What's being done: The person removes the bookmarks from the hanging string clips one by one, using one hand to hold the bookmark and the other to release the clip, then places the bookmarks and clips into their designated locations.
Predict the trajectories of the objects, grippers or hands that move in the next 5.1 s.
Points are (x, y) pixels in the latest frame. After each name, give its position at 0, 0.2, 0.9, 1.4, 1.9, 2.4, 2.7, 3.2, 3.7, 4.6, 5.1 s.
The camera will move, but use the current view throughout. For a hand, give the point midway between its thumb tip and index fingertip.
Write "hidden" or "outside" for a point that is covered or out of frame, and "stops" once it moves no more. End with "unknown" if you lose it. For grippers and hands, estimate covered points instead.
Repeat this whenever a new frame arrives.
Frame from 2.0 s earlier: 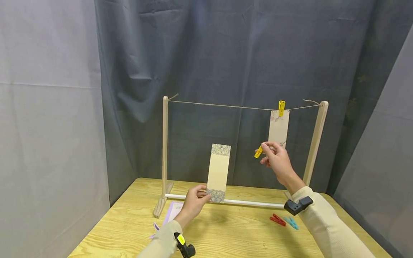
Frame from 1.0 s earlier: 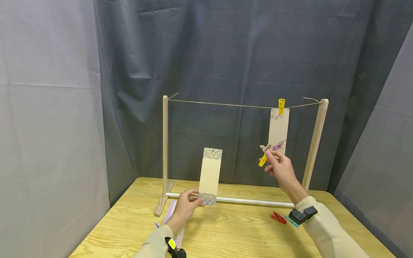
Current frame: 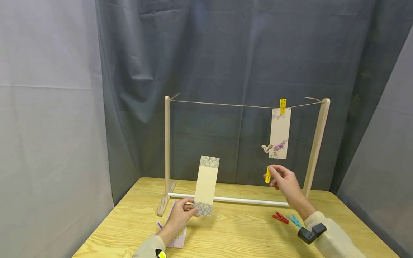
cream bookmark with patterned gray ends: (206, 186) (204, 188) (195, 195) (193, 203) (190, 210) (190, 214) (189, 214) (185, 216) (183, 219) (182, 224) (181, 225)
yellow clothespin: (268, 176) (268, 179) (274, 195) (276, 212) (279, 221) (279, 219) (279, 220) stops
left hand: (204, 202) (202, 205) (192, 214) (190, 222) (186, 230) (184, 232) (184, 234) (182, 230) (184, 230) (184, 235) (184, 237)
right hand: (272, 167) (272, 169) (277, 183) (276, 200) (278, 211) (279, 214) (279, 215) stops

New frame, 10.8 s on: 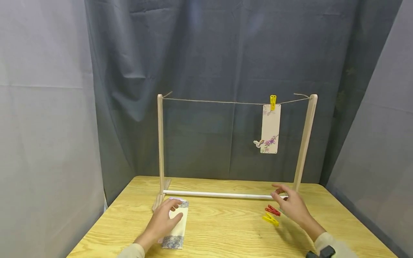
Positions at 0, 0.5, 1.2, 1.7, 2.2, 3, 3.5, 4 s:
left hand: (190, 206) (193, 197) (201, 190) (210, 184) (220, 178) (229, 167) (238, 161) (248, 154)
right hand: (275, 186) (278, 171) (281, 163) (278, 155) (285, 143) (281, 133) (285, 125) (287, 115)

